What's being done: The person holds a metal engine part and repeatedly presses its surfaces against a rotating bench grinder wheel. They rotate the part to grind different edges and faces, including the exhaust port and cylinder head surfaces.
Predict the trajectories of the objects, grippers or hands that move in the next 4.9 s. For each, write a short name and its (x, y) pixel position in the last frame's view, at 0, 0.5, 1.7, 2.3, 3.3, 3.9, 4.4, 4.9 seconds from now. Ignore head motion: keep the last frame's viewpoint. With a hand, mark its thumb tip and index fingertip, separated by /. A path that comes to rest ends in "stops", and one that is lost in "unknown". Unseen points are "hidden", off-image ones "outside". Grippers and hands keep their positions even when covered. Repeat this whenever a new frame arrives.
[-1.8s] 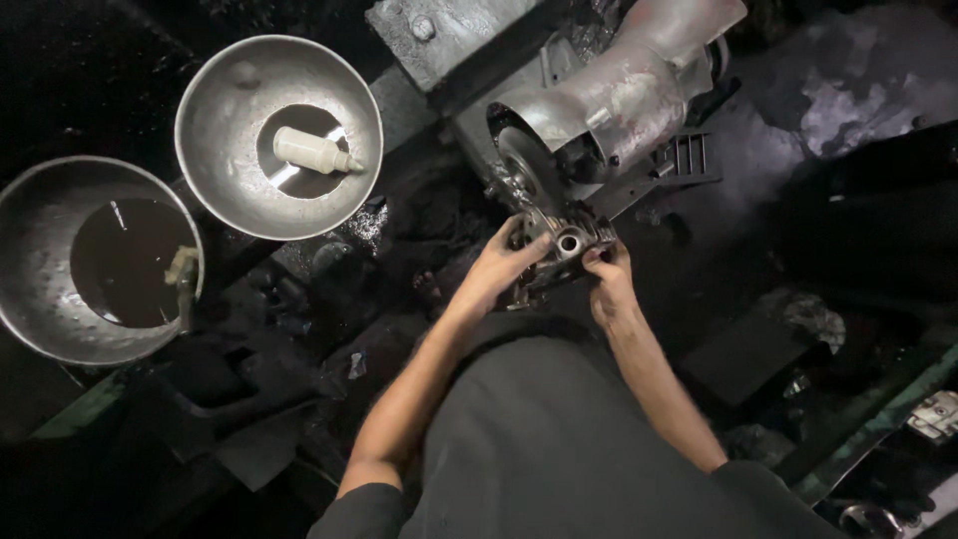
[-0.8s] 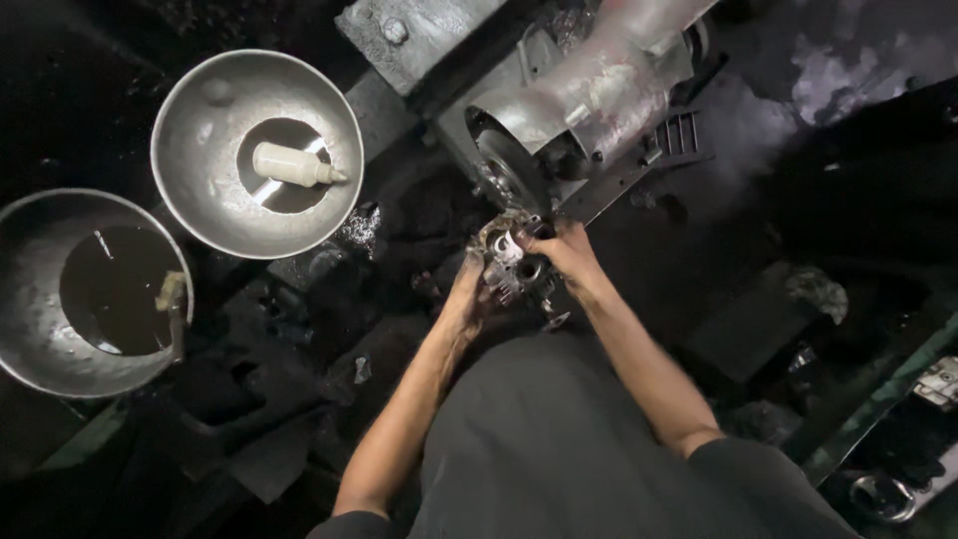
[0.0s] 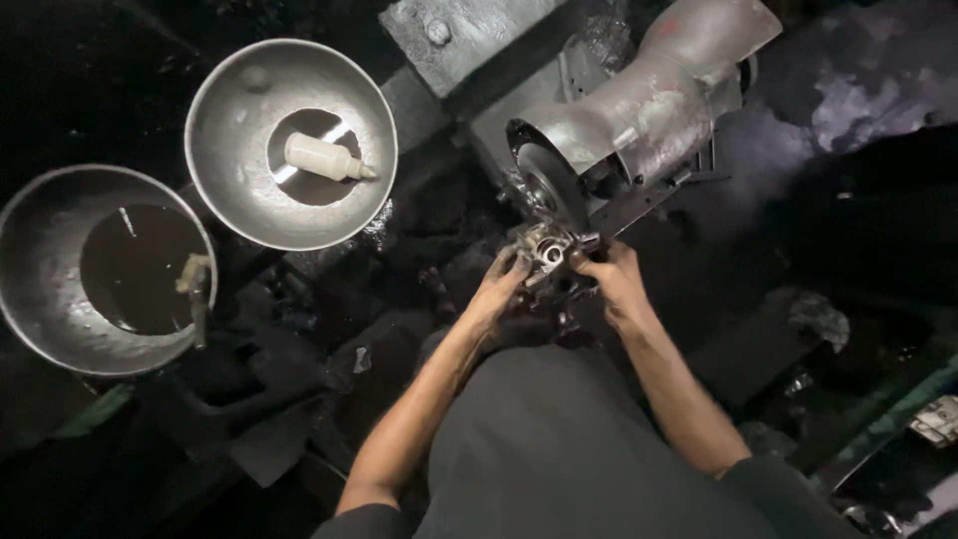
metal cylinder head with curved pipe: (549, 264) (547, 258) (535, 246) (566, 278) (584, 265) (560, 281) (524, 280) (532, 290)
left hand: (525, 259)/(529, 248) (517, 247)/(518, 240) (554, 267)/(506, 221) (550, 319)/(543, 248) (552, 286)/(561, 226) (542, 279)/(534, 256) (512, 276)/(511, 259) (500, 270)/(508, 265)
right hand: (569, 254)/(567, 236) (571, 255)/(572, 232) (575, 247)/(547, 231) (589, 318)/(594, 249) (574, 291)/(607, 237) (578, 273)/(584, 250) (534, 276)/(541, 249) (552, 284)/(557, 261)

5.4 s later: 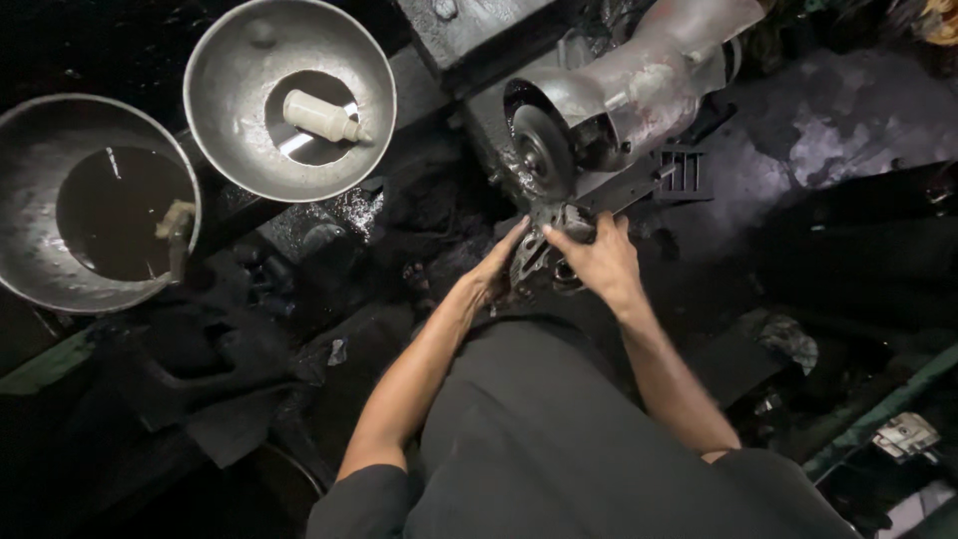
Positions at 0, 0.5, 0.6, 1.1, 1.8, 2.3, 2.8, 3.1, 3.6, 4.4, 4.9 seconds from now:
metal cylinder head with curved pipe: (554, 252) (527, 256) (510, 269) (510, 261) (538, 263) (535, 253) (531, 234) (536, 236) (539, 257) (555, 241) (592, 244)
left hand: (525, 220)/(557, 242) (498, 236)/(520, 237) (482, 257)/(495, 234) (492, 293)/(470, 229) (531, 295)/(507, 241) (550, 267)/(519, 215) (545, 241)/(515, 208) (554, 240)/(522, 204) (500, 304)/(505, 245) (480, 207)/(484, 212) (512, 220)/(515, 209)
right hand: (546, 238)/(594, 213) (525, 266)/(561, 225) (520, 295)/(542, 246) (535, 314)/(535, 242) (551, 305)/(560, 243) (560, 244)/(563, 227) (559, 222)/(527, 217) (568, 223)/(536, 218) (572, 273)/(578, 242) (589, 229)/(579, 227) (641, 248)/(624, 229)

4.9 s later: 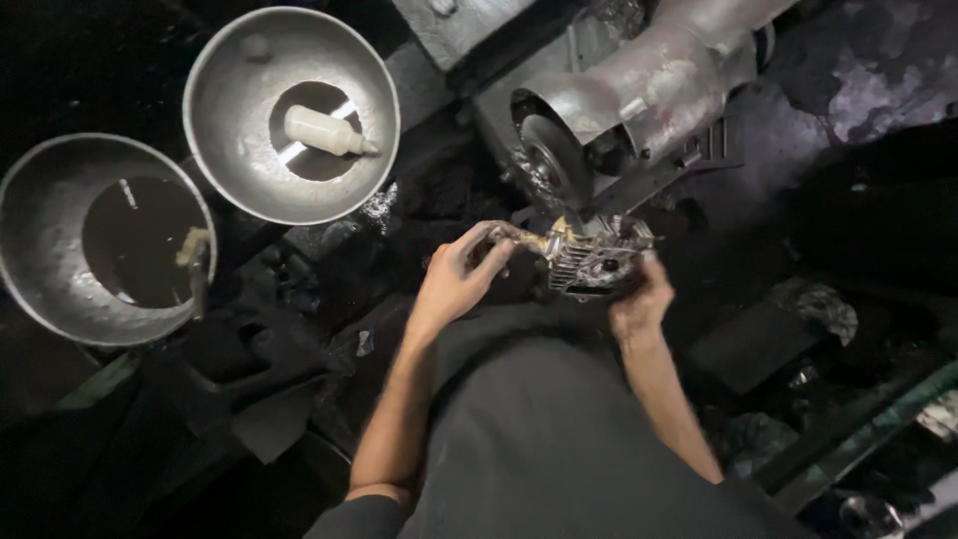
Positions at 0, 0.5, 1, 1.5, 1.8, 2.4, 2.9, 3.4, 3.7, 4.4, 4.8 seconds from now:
metal cylinder head with curved pipe: (596, 258) (644, 291) (622, 258) (625, 249) (679, 275) (617, 245) (619, 249) (652, 250) (648, 295) (637, 277) (635, 268)
left hand: (506, 246)/(510, 231) (501, 289)/(529, 282) (489, 238)/(516, 225) (494, 223)/(518, 212) (516, 239)/(511, 232) (493, 224)/(511, 195) (511, 221)/(521, 197) (503, 222)/(518, 200) (589, 309)/(609, 251) (621, 197)/(625, 216) (604, 206)/(611, 225)
right hand: (652, 254)/(634, 233) (752, 264)/(684, 225) (650, 280)/(667, 214) (643, 275)/(685, 225) (712, 299)/(757, 258) (657, 213)/(636, 212) (662, 215)/(638, 212) (712, 250)/(697, 201) (706, 292)/(664, 259) (691, 269)/(656, 250) (685, 253)/(649, 251)

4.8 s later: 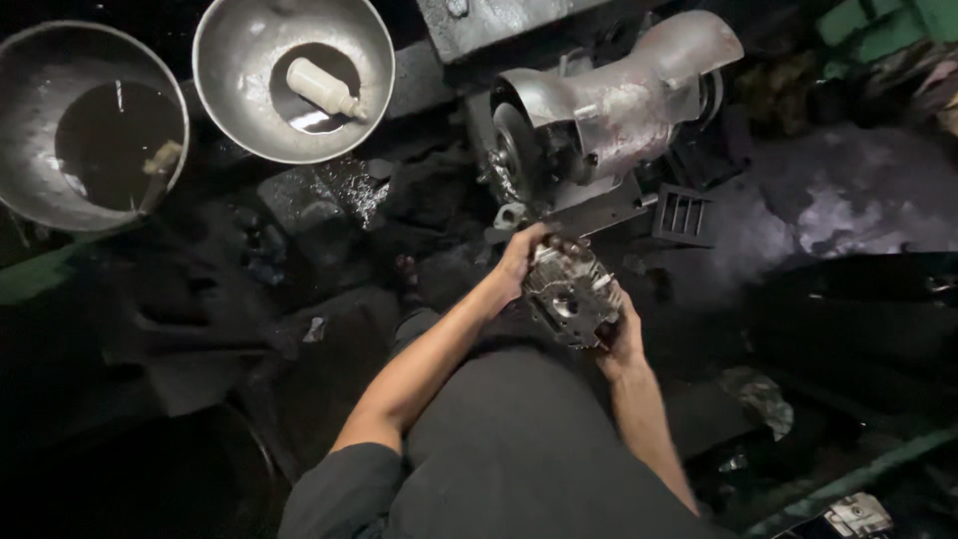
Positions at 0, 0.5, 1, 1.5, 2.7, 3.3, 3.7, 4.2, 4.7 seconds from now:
metal cylinder head with curved pipe: (572, 290) (580, 316) (559, 301) (544, 295) (533, 302) (555, 307) (562, 300) (567, 313) (569, 313)
left hand: (554, 225)/(557, 243) (556, 244)/(572, 251) (528, 238)/(528, 223) (523, 232)/(524, 225) (527, 247)/(535, 241) (531, 252)/(538, 248) (542, 247)/(549, 238) (545, 272)/(552, 259) (540, 262)/(566, 247)
right hand: (619, 286)/(589, 280) (620, 302)/(587, 277) (600, 279)/(564, 279) (586, 276)/(552, 274) (553, 293)/(559, 273) (573, 290)/(572, 272) (585, 290)/(580, 260) (584, 315)/(583, 276) (585, 308)/(599, 269)

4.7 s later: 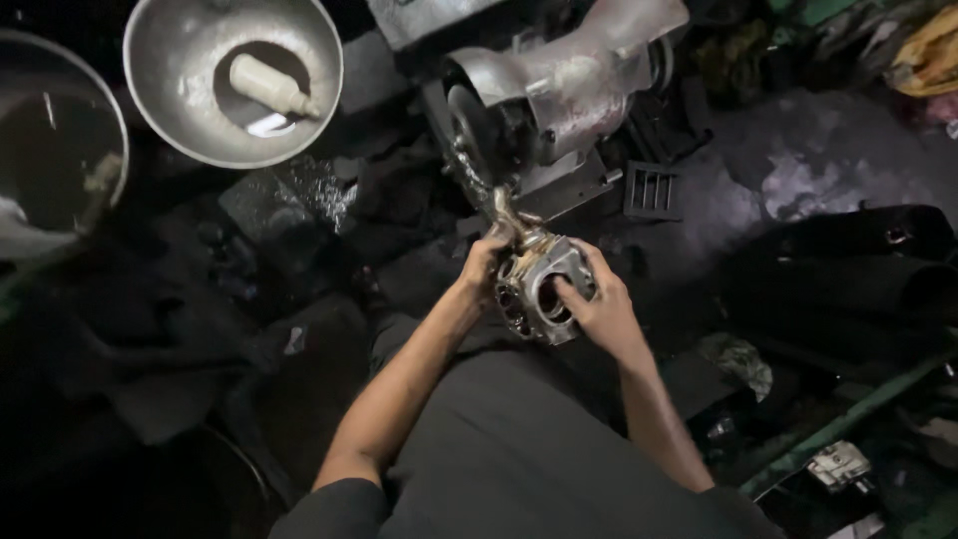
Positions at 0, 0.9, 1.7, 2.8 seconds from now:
metal cylinder head with curved pipe: (542, 287) (461, 264) (451, 257) (423, 209)
left hand: (509, 238)/(535, 222) (445, 212)/(465, 193) (409, 268)/(446, 229) (384, 196)/(413, 158)
right hand: (556, 281)/(568, 240) (477, 270)/(480, 239) (466, 297)/(494, 227) (521, 189)/(511, 186)

